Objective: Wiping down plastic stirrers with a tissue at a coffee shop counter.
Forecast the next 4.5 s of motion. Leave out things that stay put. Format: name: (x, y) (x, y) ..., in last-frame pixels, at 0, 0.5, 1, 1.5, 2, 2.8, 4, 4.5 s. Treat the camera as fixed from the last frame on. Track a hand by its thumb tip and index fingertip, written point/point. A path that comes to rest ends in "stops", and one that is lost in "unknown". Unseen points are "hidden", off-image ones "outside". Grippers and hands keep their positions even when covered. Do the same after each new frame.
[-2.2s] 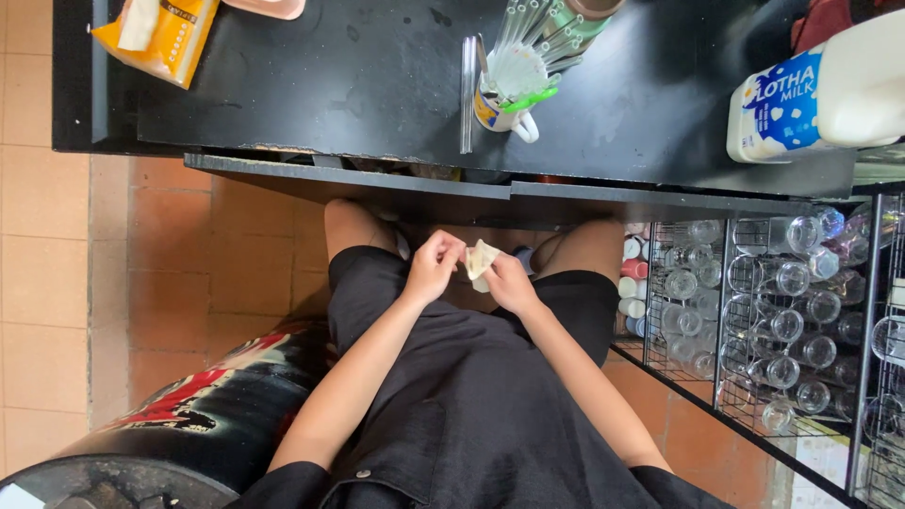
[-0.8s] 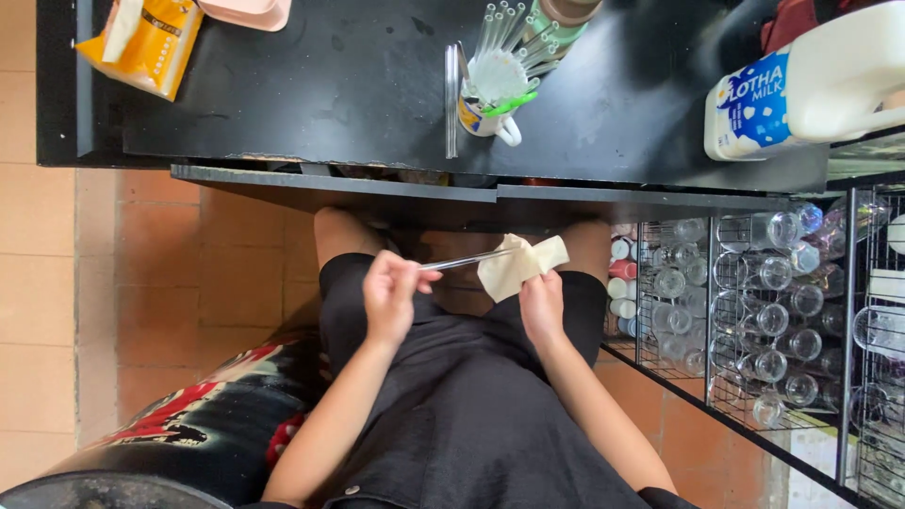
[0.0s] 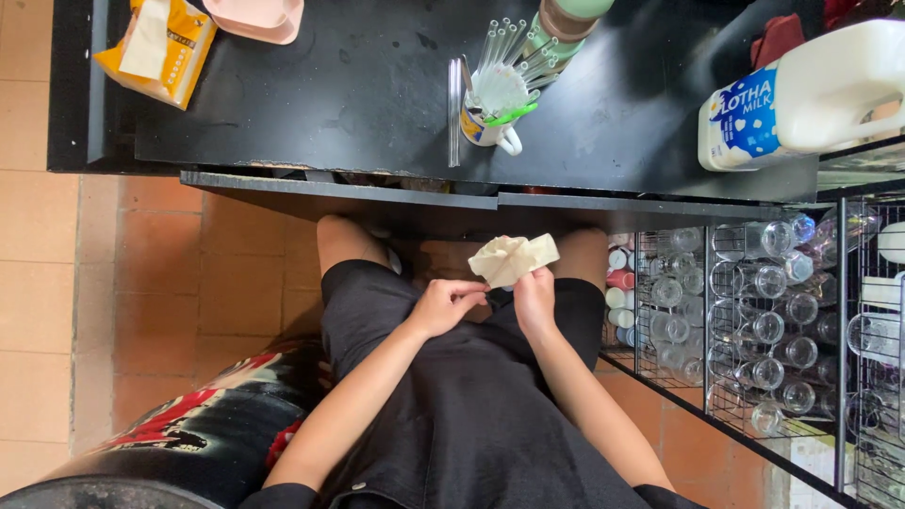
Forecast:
cream paper tissue: (512, 259) (490, 266) (518, 258) (488, 272) (512, 258) (521, 257) (494, 263) (520, 259)
clear plastic stirrer: (505, 277) (489, 258) (494, 277) (490, 259) (487, 272) stops
left hand: (482, 297)/(488, 287) (475, 296)/(478, 286) stops
right hand: (516, 259)/(507, 246) (489, 270)/(480, 264) (523, 252)/(513, 247) (488, 269)/(478, 269) (514, 258)/(506, 251) (523, 254)/(513, 251) (493, 262)/(484, 262) (523, 251)/(512, 244)

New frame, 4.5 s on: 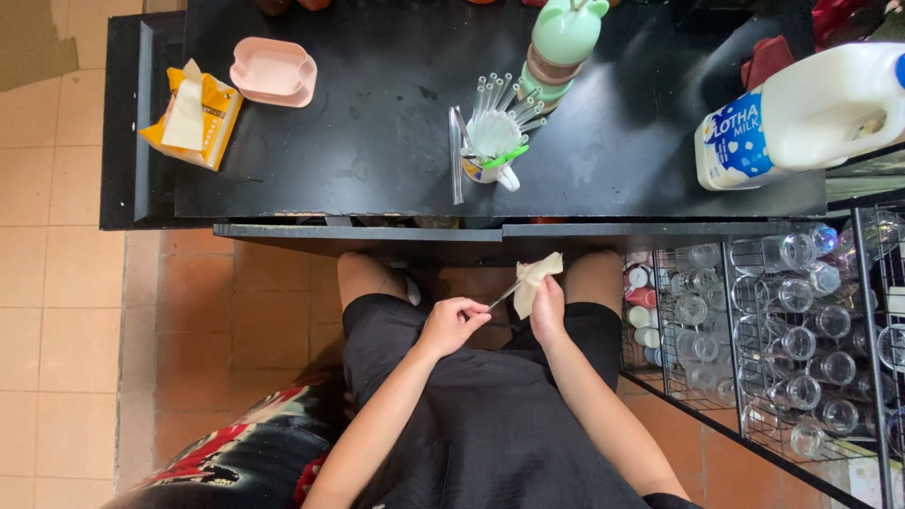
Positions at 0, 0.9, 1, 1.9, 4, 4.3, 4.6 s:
cream paper tissue: (533, 280) (538, 279) (536, 278) (479, 303) (492, 299) (493, 300) (480, 303)
clear plastic stirrer: (506, 294) (508, 293) (508, 291) (473, 293) (484, 282) (478, 283) (471, 283)
left hand: (486, 315)/(485, 307) (486, 317)/(485, 310) (485, 314)/(484, 307) (461, 286)/(464, 267) outside (465, 289)/(481, 273) (446, 284)/(448, 262)
right hand: (535, 272)/(524, 265) (540, 269)/(532, 261) (536, 273)/(527, 267) (487, 303)/(483, 303) (494, 300)/(487, 295) (497, 299)/(486, 291) (486, 302)/(479, 296)

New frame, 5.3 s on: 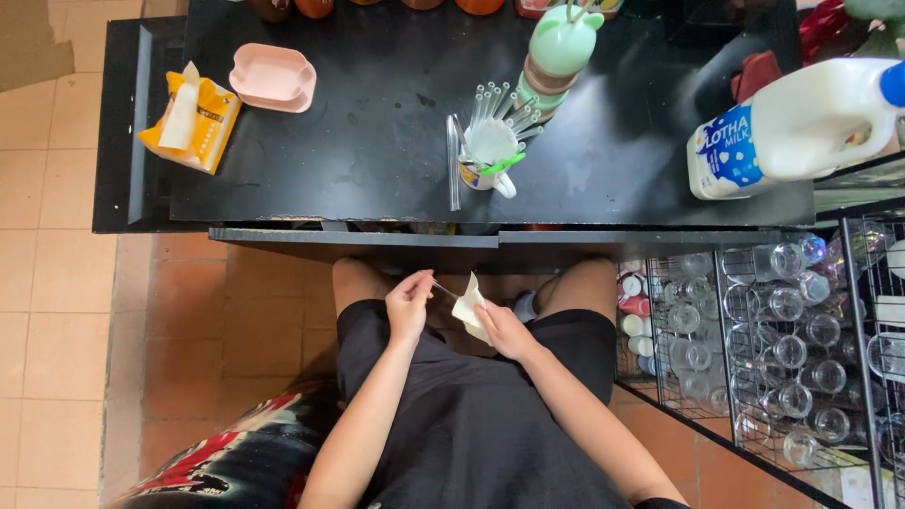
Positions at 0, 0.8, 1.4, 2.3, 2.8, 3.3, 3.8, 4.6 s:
cream paper tissue: (471, 308) (468, 303) (473, 303) (519, 294) (577, 291) (535, 301) (583, 289) (531, 299)
clear plastic stirrer: (451, 294) (459, 300) (459, 300) (506, 291) (536, 315) (527, 303) (531, 317) (515, 314)
left hand: (432, 279)/(434, 272) (443, 288)/(444, 289) (440, 285)/(441, 286) (456, 312)/(456, 311) (500, 337)/(497, 330) (502, 332)/(501, 324) (494, 334)/(494, 331) (492, 332)/(492, 328)
right hand: (477, 308)/(470, 304) (475, 308)/(468, 300) (478, 308)/(471, 301) (528, 294)/(512, 279) (569, 289)/(561, 290) (522, 315)/(503, 303) (582, 287)/(560, 269) (535, 309)/(522, 293)

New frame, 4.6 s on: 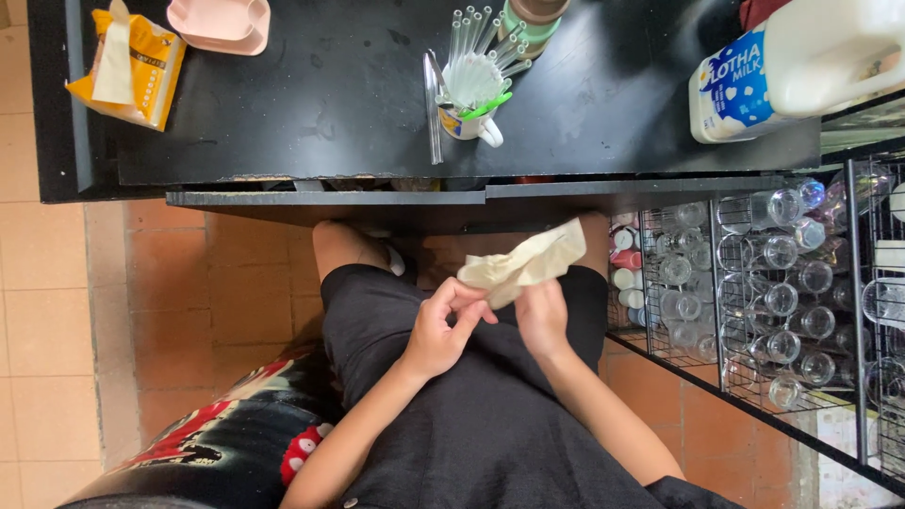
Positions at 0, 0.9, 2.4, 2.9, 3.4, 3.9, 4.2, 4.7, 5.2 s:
cream paper tissue: (523, 264) (528, 265) (452, 306) (455, 312) (458, 309) (458, 311) (461, 313) (461, 306) (461, 301)
clear plastic stirrer: (506, 281) (505, 286) (442, 295) (451, 303) (429, 297) (422, 298) (434, 307) (439, 304) (450, 305)
left hand: (482, 303)/(482, 298) (493, 305)/(488, 299) (428, 280)/(433, 263) (440, 294)/(435, 285) (410, 277)/(404, 266) (389, 276)/(392, 268) (413, 288)/(411, 280) (422, 294)/(417, 282) (439, 297)/(436, 286)
right hand: (528, 275)/(513, 259) (523, 271)/(505, 269) (451, 319)/(429, 326) (453, 316)/(436, 330) (461, 318)/(445, 331) (465, 316)/(448, 334) (465, 318)/(448, 332) (467, 315)/(459, 337) (468, 309)/(451, 316)

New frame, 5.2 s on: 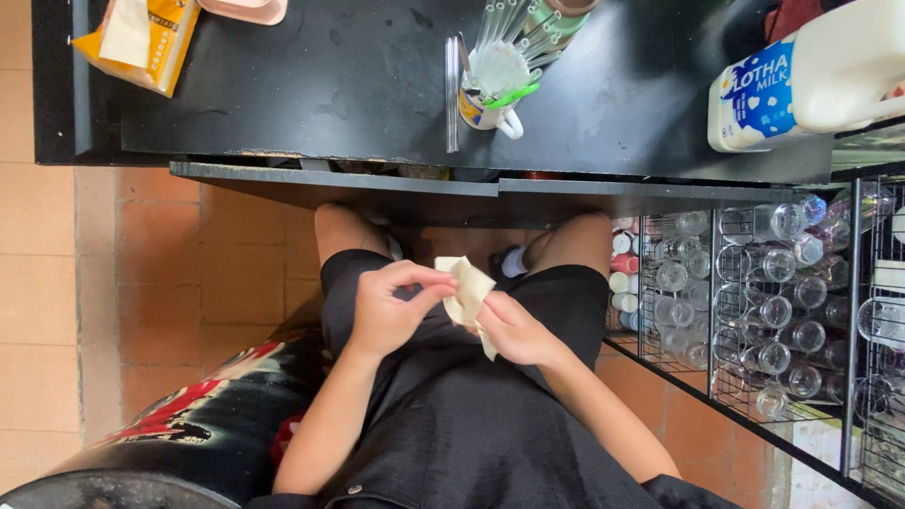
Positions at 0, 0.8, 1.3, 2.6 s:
left hand: (450, 290)/(447, 279) (453, 289)/(451, 281) (459, 306)/(463, 292) (463, 296)/(460, 285)
right hand: (475, 303)/(457, 310) (473, 304)/(463, 318) (469, 310)/(454, 309) (473, 297)/(450, 276)

